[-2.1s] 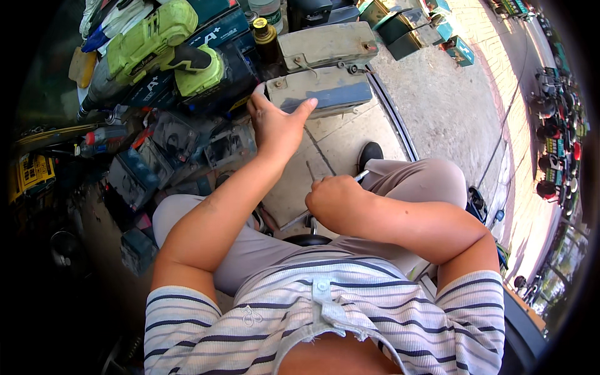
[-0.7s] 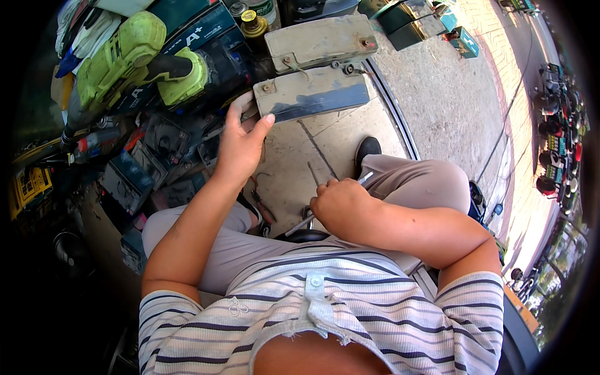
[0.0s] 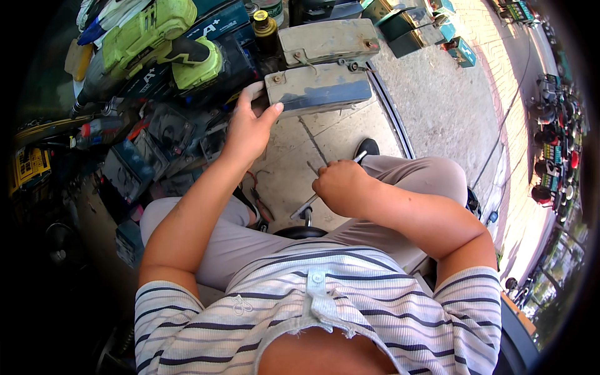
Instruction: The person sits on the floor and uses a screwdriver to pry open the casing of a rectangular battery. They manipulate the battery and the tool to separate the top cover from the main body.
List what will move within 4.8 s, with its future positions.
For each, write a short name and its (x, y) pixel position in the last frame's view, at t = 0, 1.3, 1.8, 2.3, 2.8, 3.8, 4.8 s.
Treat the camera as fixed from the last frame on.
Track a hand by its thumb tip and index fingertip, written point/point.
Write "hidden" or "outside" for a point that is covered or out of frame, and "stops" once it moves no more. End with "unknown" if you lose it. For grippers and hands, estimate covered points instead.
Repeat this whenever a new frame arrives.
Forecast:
metal T-handle socket wrench: (323, 182) (321, 86) (311, 56) (313, 32) (298, 5) (306, 3) outside
left hand: (282, 105)/(268, 85) (293, 105)/(276, 76) (296, 105)/(278, 75) (297, 107)/(280, 75) (301, 108)/(281, 76) (309, 107)/(278, 62) (293, 108)/(283, 62)
right hand: (330, 198)/(329, 193) (406, 17)/outside outside outside outside outside outside

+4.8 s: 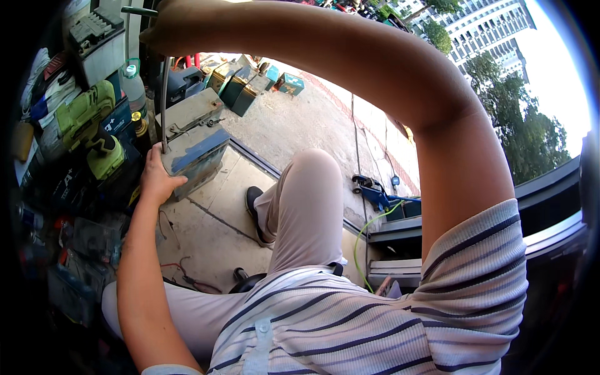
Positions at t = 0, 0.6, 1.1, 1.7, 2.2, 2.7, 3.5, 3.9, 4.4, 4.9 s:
metal T-handle socket wrench: (165, 80) (164, 79) (118, 98) (159, 80) (152, 72) (157, 72) (154, 92) (158, 86) (155, 92) (152, 81)
left hand: (181, 180)/(162, 146) (183, 180)/(161, 145) (185, 183)/(158, 147) (163, 123)/(165, 116) (161, 121)/(162, 115) (164, 122)/(162, 118) (162, 125)/(159, 119) (167, 126)/(157, 127) (169, 122)/(162, 120) (161, 122)/(157, 120)
right hand: (152, 41)/(168, 40) (138, 55)/(155, 47) (102, 108)/(111, 88) (126, 78)/(139, 48) (134, 31)/(182, 44) (134, 39)/(174, 44) (163, 112)/(151, 116) (191, 83)/(202, 77) (144, 64)/(126, 68) (205, 93)/(205, 95)

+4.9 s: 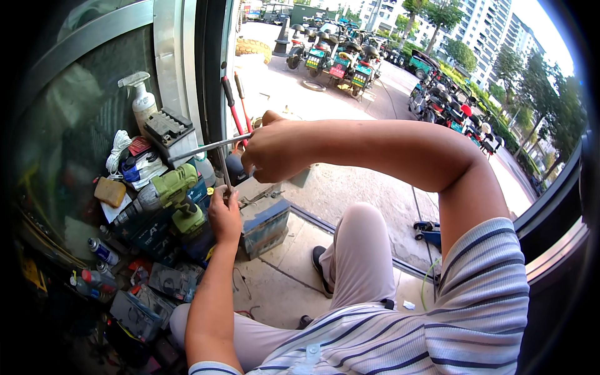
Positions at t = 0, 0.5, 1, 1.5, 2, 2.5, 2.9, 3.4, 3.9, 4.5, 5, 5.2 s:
metal T-handle socket wrench: (224, 164) (229, 179) (237, 182) (230, 162) (236, 165) (227, 161) (239, 164) (232, 174) (243, 175) (258, 178) (246, 172) (253, 186)
left hand: (234, 193)/(230, 191) (238, 195)/(235, 188) (242, 193)/(241, 189) (240, 189)/(235, 190) (241, 190)/(242, 186) (240, 191)/(234, 182) (243, 190)/(242, 187) (244, 190)/(244, 187) (237, 193)/(242, 189) (253, 191)/(256, 185) (249, 188)/(250, 183) (256, 191)/(259, 187)
right hand: (261, 171)/(262, 172) (219, 162)/(235, 153) (227, 170)/(201, 168) (252, 179)/(255, 178) (223, 130)/(246, 136) (246, 211)/(258, 195) (222, 136)/(236, 138) (244, 178)/(270, 169) (211, 198)/(223, 189) (220, 164)/(225, 159) (257, 142)/(262, 139) (228, 172)/(218, 167)

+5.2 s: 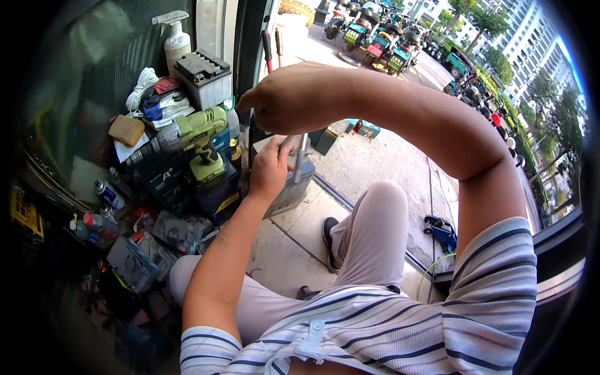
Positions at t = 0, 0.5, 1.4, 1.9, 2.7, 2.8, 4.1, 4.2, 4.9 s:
metal T-handle socket wrench: (288, 140) (261, 111) (281, 126) (297, 132) (304, 118) (305, 116) (300, 118) (301, 119) (305, 107)
small battery terminal bolt: hidden hidden hidden hidden hidden hidden (253, 155) (254, 156) (261, 175)
left hand: (288, 147)/(290, 143) (267, 139)/(270, 132) (251, 164)/(254, 159) (253, 169)/(256, 164) (270, 189)/(267, 185) (268, 188)/(265, 184) (254, 160)/(255, 155) (254, 160)/(256, 155) (260, 174)/(259, 169)
right hand: (269, 116)/(257, 111) (270, 113)/(282, 97) (281, 108)/(279, 105) (300, 89)/(292, 85) (322, 85)/(317, 87) (321, 84)/(316, 85) (334, 90)/(329, 89) (335, 90)/(329, 89) (326, 76)/(323, 75)

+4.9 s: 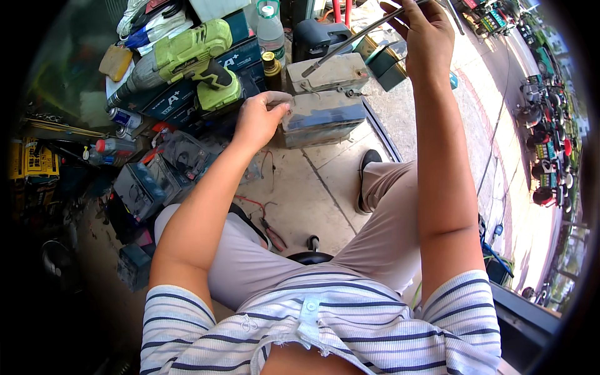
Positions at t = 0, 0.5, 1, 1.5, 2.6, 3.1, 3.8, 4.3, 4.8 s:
metal T-handle socket wrench: (366, 31) (355, 37) hidden hidden (342, 34) (329, 31) (323, 9) (310, 34) (290, 22)
left hand: (288, 106)/(289, 99) (300, 113)/(295, 113) (293, 87)/(292, 76) (297, 89)/(299, 76) (293, 91)/(298, 78) (294, 91)/(298, 79) (307, 82)/(302, 76) (308, 78)/(305, 71) (304, 91)/(292, 71)

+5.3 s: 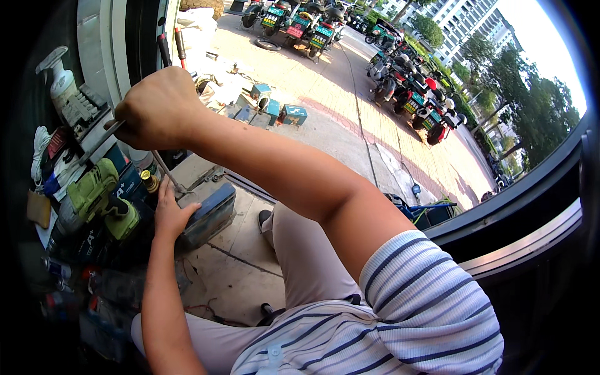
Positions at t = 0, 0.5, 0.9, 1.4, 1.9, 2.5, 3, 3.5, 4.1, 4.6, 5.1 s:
metal T-handle socket wrench: (157, 157) (157, 158) (164, 153) (161, 149) (161, 146) (158, 152) (169, 139) (176, 135) (169, 138) stops
left hand: (194, 206)/(171, 178) (196, 208)/(169, 177) (203, 209)/(162, 181) (204, 210)/(162, 182) (204, 211)/(162, 183) (181, 167)/(176, 161) (182, 174)/(179, 168) (184, 171)/(180, 170) (180, 173)/(175, 168) (181, 173)/(176, 168) (183, 173)/(173, 172)
right hand: (125, 129)/(141, 122) (137, 116)/(144, 111) (137, 122)/(155, 116) (141, 120)/(153, 112) (137, 135)/(160, 124) (130, 127)/(136, 80) (168, 80)/(130, 118) (167, 96)/(181, 82) (158, 111)/(157, 83) (184, 75)/(154, 91) (146, 133)/(150, 116)

